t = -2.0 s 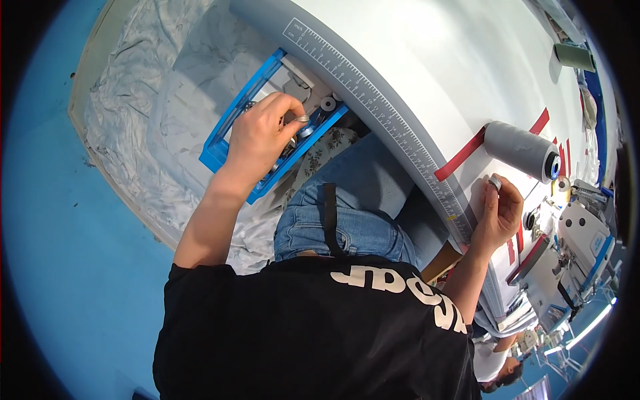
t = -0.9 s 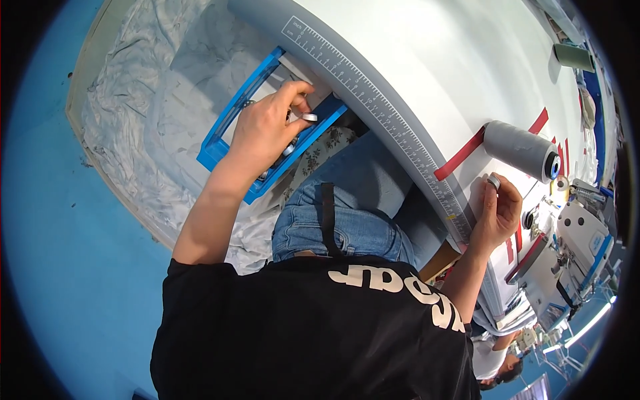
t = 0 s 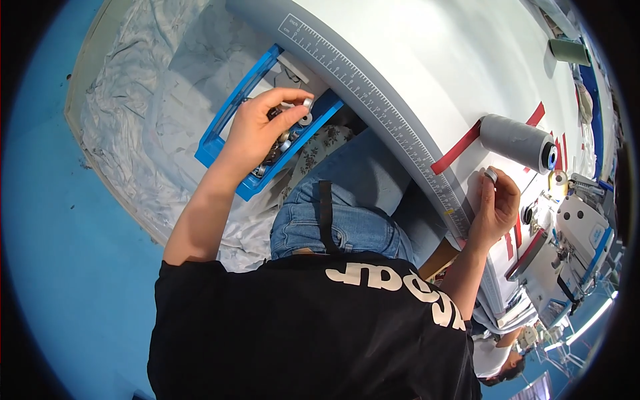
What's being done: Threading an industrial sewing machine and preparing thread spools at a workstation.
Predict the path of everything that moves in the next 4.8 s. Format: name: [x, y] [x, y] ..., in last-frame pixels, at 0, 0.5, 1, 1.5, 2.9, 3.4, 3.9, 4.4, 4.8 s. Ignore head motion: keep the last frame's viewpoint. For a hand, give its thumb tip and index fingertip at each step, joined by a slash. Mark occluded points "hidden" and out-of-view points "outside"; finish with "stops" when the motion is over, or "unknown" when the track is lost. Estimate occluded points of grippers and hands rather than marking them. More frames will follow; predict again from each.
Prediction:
light gray thread cone: [516, 143] [516, 143] [516, 143] [516, 143] [499, 179] [484, 235] [477, 237] [482, 228] [553, 163]
metal bobbin with gray thread: [308, 104] [308, 111] [326, 124] [471, 187] [502, 228] [495, 251] [493, 251] [496, 243] [572, 176]
metal bobbin with gray thread: [490, 175] [490, 175] [486, 175] [504, 181] stops
shiny metal bobbin case: hidden [265, 118] [284, 124] [443, 174] hidden hidden hidden hidden hidden
left hand: [305, 114]/[308, 98] [304, 125]/[306, 99] [321, 139]/[323, 111] [464, 196]/[471, 171] [499, 206]/[493, 147] [476, 270]/[479, 198] [472, 271]/[470, 205] [478, 261]/[477, 196] [551, 189]/[538, 128]
right hand: [490, 180]/[498, 173] [489, 181]/[497, 173] [484, 182]/[492, 172] [499, 187]/[510, 177] [503, 237]/[502, 221] [495, 258]/[499, 243] [492, 260]/[496, 243] [495, 251]/[500, 233] [569, 186]/[575, 173]

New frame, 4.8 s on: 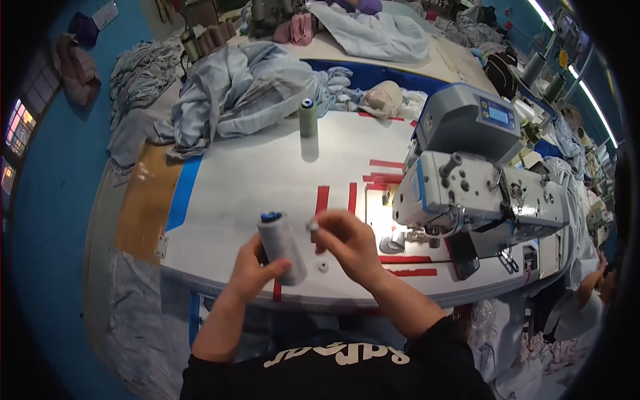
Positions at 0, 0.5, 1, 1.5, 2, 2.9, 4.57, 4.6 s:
light gray thread cone: [281, 248] [269, 77] [296, 48] [310, 64] stops
metal bobbin with gray thread: [312, 226] [312, 71] [325, 50] [318, 61] [318, 61] [318, 62] hidden hidden
left hand: [289, 261]/[284, 231] [279, 85]/[269, 80] [300, 53]/[294, 52] [312, 67]/[310, 67] [313, 67]/[311, 66] stops
right hand: [317, 232]/[314, 221] [311, 69]/[313, 66] [326, 46]/[328, 45] [322, 59]/[324, 56] [320, 59]/[322, 56] stops

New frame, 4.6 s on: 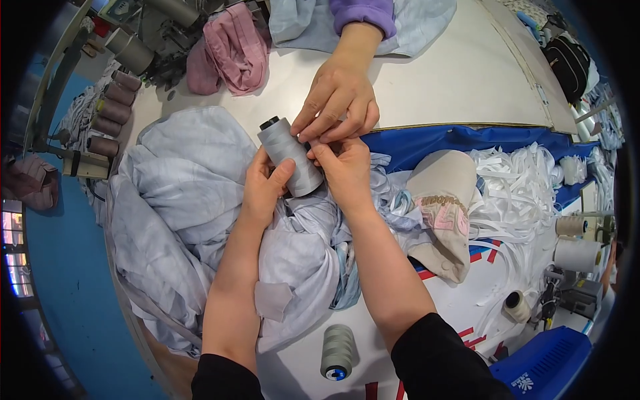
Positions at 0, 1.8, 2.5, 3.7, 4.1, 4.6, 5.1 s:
right hand: [312, 140]/[312, 136] outside outside/[403, 396] [316, 166]/[318, 150] [309, 170]/[311, 154] stops

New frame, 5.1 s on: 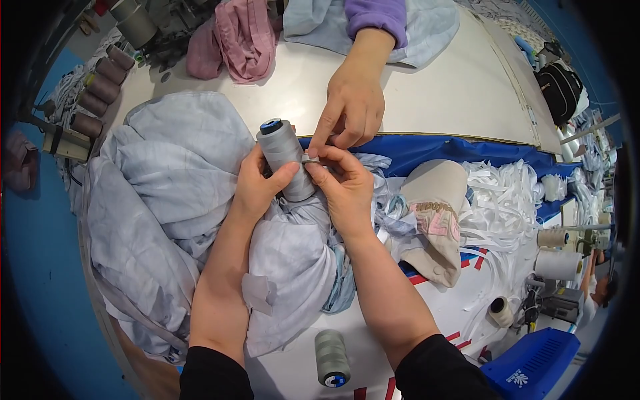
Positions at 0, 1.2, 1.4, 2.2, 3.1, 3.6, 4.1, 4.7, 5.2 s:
light gray thread cone: [285, 160] [285, 160] [285, 160] [286, 160] [286, 159] [286, 160] [284, 160] [280, 164] [245, 170]
metal bobbin with gray thread: [331, 133] [331, 133] [331, 133] [331, 133] [331, 133] [331, 133] [331, 133] [322, 154] [331, 162]
metal bobbin with gray thread: [311, 159] [311, 157] [311, 157] [317, 155] [315, 157] [331, 154] hidden hidden hidden
left hand: [294, 164]/[289, 134] [297, 168]/[288, 132] [298, 170]/[289, 131] [299, 170]/[288, 141] [295, 167]/[284, 135] [294, 167]/[285, 138] [293, 169]/[284, 138] [295, 181]/[281, 139] [266, 193]/[222, 144]
right hand: [310, 167]/[314, 151] [310, 165]/[313, 151] [310, 165]/[312, 151] [318, 163]/[322, 145] [314, 165]/[319, 147] [331, 158]/[331, 143] [329, 149]/[324, 135] [325, 157]/[314, 145] [332, 158]/[317, 152]

